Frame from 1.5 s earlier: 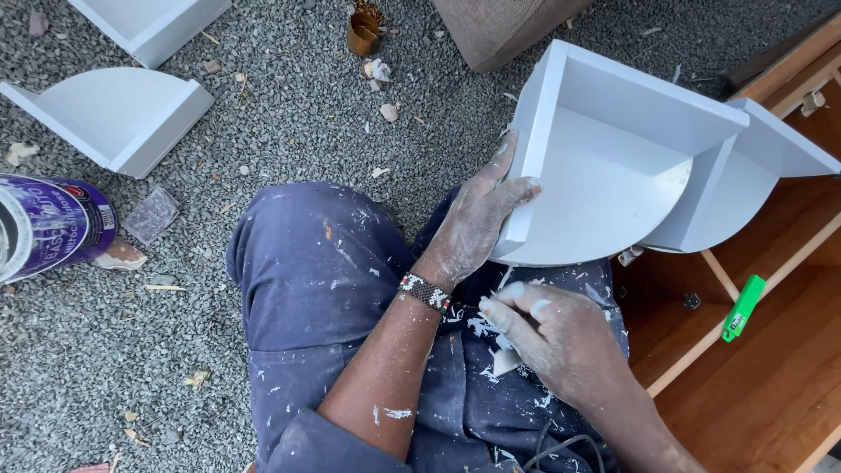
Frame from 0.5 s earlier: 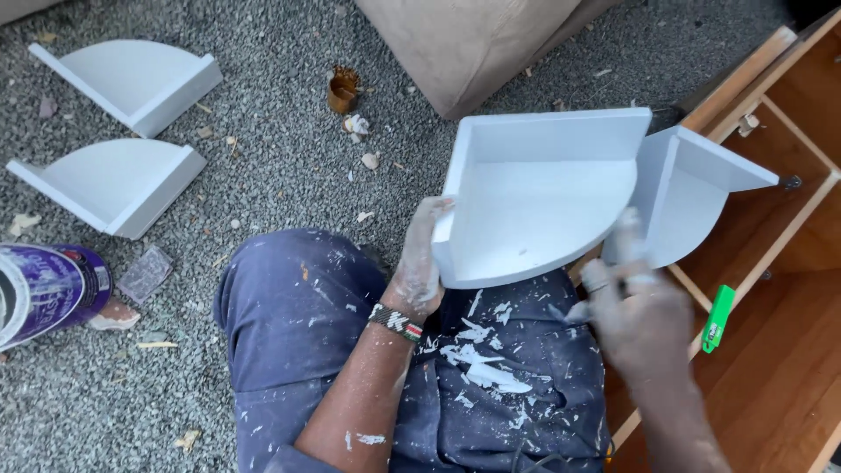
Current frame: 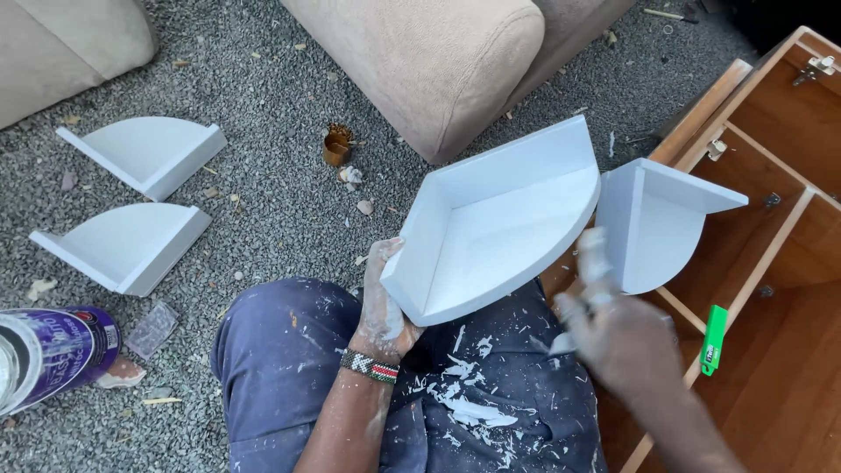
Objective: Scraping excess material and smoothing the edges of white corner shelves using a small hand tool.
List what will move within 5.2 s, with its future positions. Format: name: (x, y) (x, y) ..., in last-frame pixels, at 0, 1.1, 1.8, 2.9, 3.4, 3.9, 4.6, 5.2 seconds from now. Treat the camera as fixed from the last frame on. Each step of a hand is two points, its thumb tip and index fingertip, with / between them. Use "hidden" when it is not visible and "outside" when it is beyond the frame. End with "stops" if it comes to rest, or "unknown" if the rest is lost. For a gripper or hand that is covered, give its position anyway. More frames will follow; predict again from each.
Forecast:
white quarter-round corner shelf: (494, 226) (485, 243) (517, 244) (531, 257) (519, 262) (528, 295) (520, 310) (525, 307)
small metal scraper blade: (562, 344) hidden (526, 280) (492, 357) (524, 277) (527, 290) (512, 322) (506, 327)
left hand: (395, 251)/(403, 247) (414, 278)/(412, 223) (436, 304)/(434, 226) (441, 306)/(448, 233) (442, 299)/(447, 234) (455, 317)/(460, 262) (425, 250)/(437, 265) (456, 254)/(451, 234)
right hand: (564, 296)/(595, 269) (516, 358)/(503, 365) (506, 266)/(515, 279) (496, 394)/(512, 387) (526, 283)/(529, 302) (522, 264)/(516, 285) (506, 300)/(502, 316) (501, 306)/(500, 325)

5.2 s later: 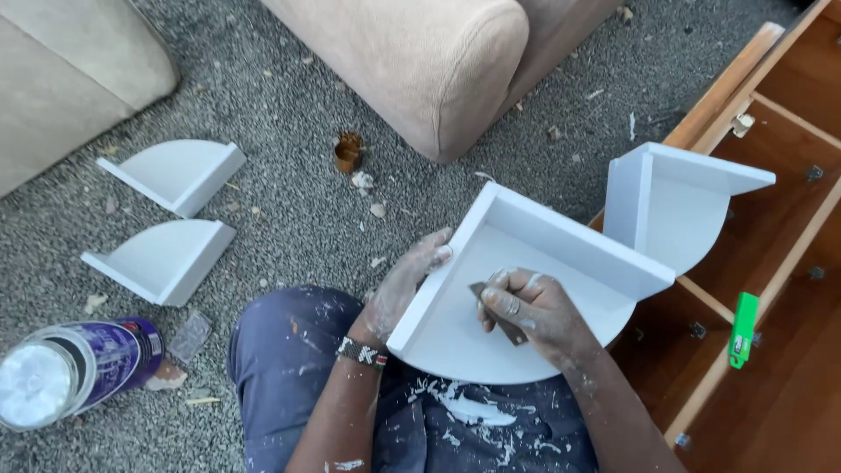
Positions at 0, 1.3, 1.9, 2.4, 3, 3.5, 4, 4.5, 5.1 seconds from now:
white quarter-round corner shelf: (522, 289) (517, 262) (520, 259) (519, 254) (518, 255) (504, 215) (495, 216) (488, 224) (481, 233)
small metal scraper blade: (498, 311) (489, 211) (476, 238) (454, 298) (488, 272) (458, 400) (476, 390) (510, 231) (518, 282)
left hand: (444, 241)/(444, 222) (457, 242)/(456, 206) (455, 243)/(456, 207) (454, 242)/(455, 206) (447, 242)/(455, 205) (412, 234)/(419, 188) (416, 232)/(403, 178) (423, 249)/(407, 180) (421, 240)/(415, 185)
right hand: (491, 290)/(492, 309) (492, 217)/(497, 217) (479, 238)/(486, 243) (455, 306)/(461, 309) (489, 280)/(494, 271) (463, 428)/(469, 421) (482, 396)/(485, 397) (510, 236)/(518, 230) (517, 273)/(511, 268)

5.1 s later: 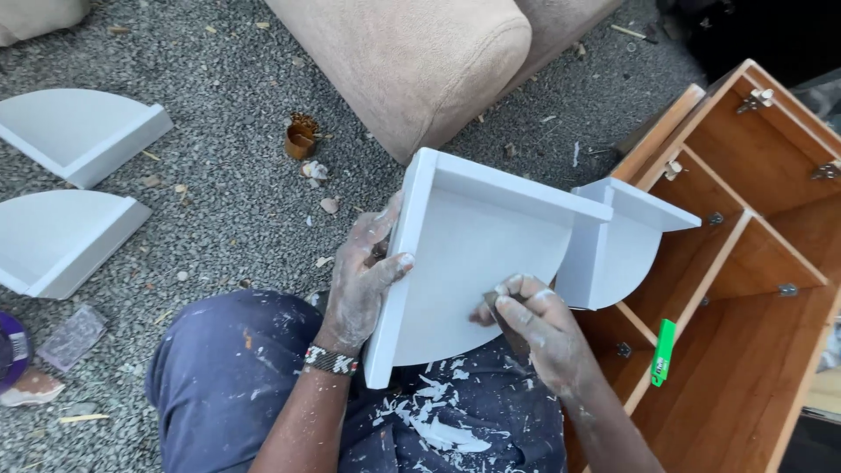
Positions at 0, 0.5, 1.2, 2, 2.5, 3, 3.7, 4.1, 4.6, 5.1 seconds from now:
white quarter-round corner shelf: (473, 263) (474, 246) (484, 252) (479, 244) (481, 243) (473, 244) (465, 303) (451, 317) (460, 310) (461, 304)
small metal scraper blade: (503, 317) (501, 322) (500, 321) (447, 360) (434, 361) (455, 368) (433, 338) (459, 324) (525, 377) (498, 331)
left hand: (413, 263)/(404, 201) (405, 251)/(397, 193) (408, 242)/(403, 191) (404, 236)/(394, 189) (405, 238)/(396, 193) (403, 246)/(395, 195) (397, 279)/(408, 232) (393, 278)/(408, 238) (402, 278)/(414, 238) (402, 277)/(411, 239)
right hand: (504, 307)/(497, 301) (507, 326)/(496, 318) (504, 333)/(509, 323) (443, 372)/(456, 367) (440, 375)/(448, 367) (470, 374)/(467, 379) (442, 353)/(467, 358) (475, 331)/(497, 346) (542, 392)/(547, 407) (512, 349)/(538, 364)

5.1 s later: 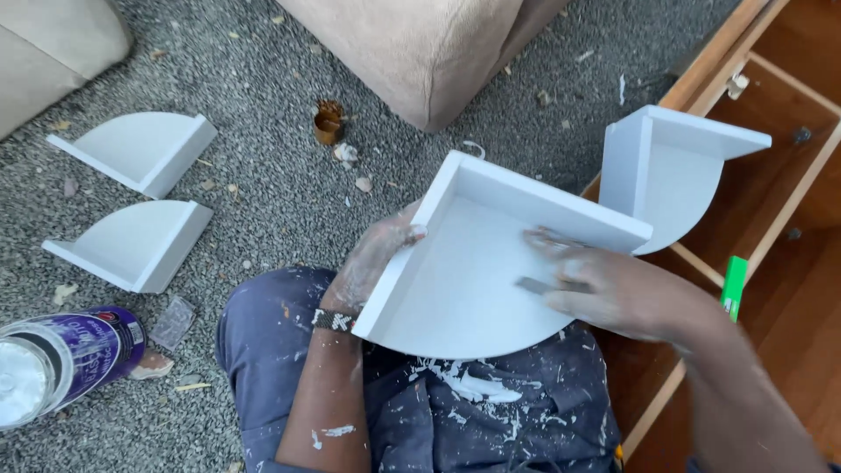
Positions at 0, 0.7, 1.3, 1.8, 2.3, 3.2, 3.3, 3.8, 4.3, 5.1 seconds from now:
white quarter-round corner shelf: (490, 260) (459, 280) (404, 307) (385, 304) (379, 306) (366, 315) (367, 315) (364, 310) (366, 305) (370, 297)
small metal scraper blade: (536, 286) (593, 358) (594, 340) (563, 298) (520, 283) (462, 261) (460, 261) (474, 263) (485, 268) (516, 284)
left hand: (421, 235)/(436, 198) (386, 259)/(403, 222) (341, 284)/(317, 222) (508, 346)/(442, 270) (479, 383)/(487, 331) (441, 333)/(440, 331) (442, 332)/(440, 332) (444, 329)/(441, 328) (447, 324)/(444, 324) (448, 319)/(440, 313)
right hand: (550, 304)/(584, 319) (615, 367)/(600, 380) (612, 351)/(583, 337) (590, 310)/(586, 295) (531, 298)/(522, 286) (489, 272)/(490, 266) (492, 273)/(484, 264) (518, 286)/(493, 263) (531, 294)/(508, 273) (557, 313)/(541, 297)

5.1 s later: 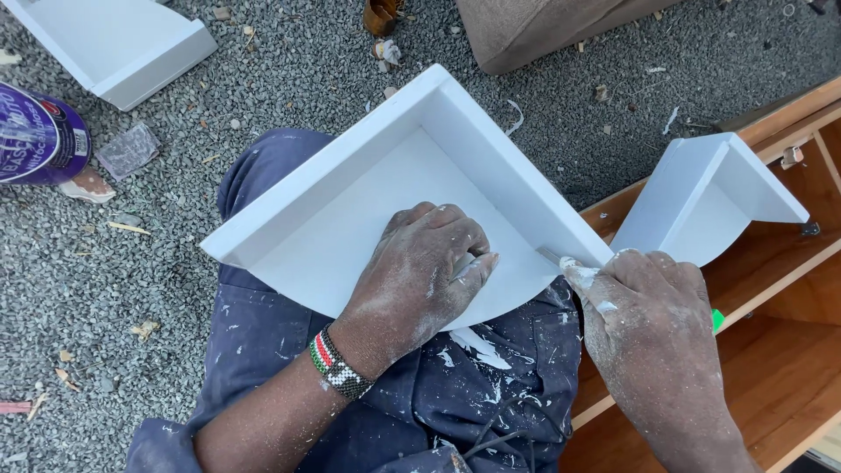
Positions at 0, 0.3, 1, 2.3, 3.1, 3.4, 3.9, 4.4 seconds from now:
small metal scraper blade: (555, 258) (569, 274) (581, 288) (573, 286) (557, 296) (570, 291) (577, 289) (543, 317)
left hand: (486, 266)/(479, 257) (485, 264)/(479, 236) (479, 244)/(485, 194) (481, 247)/(493, 200) stops
right hand: (586, 299)/(577, 278) (591, 308)/(592, 290) (586, 318)/(596, 294) (588, 313)/(592, 298) (572, 322)/(571, 302) (586, 321)/(592, 311) (593, 318)/(597, 306) (562, 343)/(563, 324)

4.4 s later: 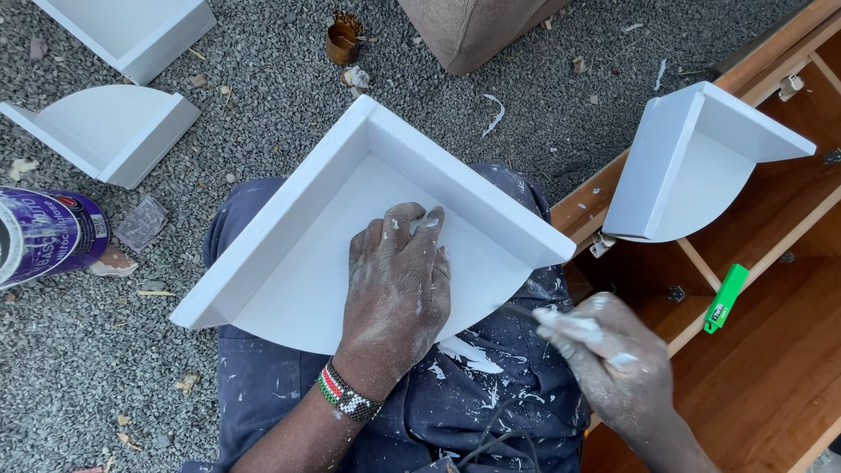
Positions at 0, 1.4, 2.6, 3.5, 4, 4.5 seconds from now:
white quarter-round corner shelf: (372, 236) (372, 241) (378, 242) (387, 244) (388, 251) (387, 257)
small metal scraper blade: (522, 311) (542, 303) (499, 280) (501, 284) (507, 302) (488, 294)
left hand: (438, 257)/(437, 213) (495, 337)/(481, 332) (438, 281)/(416, 229) (442, 279)/(424, 232) stops
right hand: (545, 334)/(542, 315) (560, 330)/(552, 299) (510, 308)/(513, 291) (507, 310)/(514, 298) (509, 311)/(522, 291) (495, 317)/(499, 305)

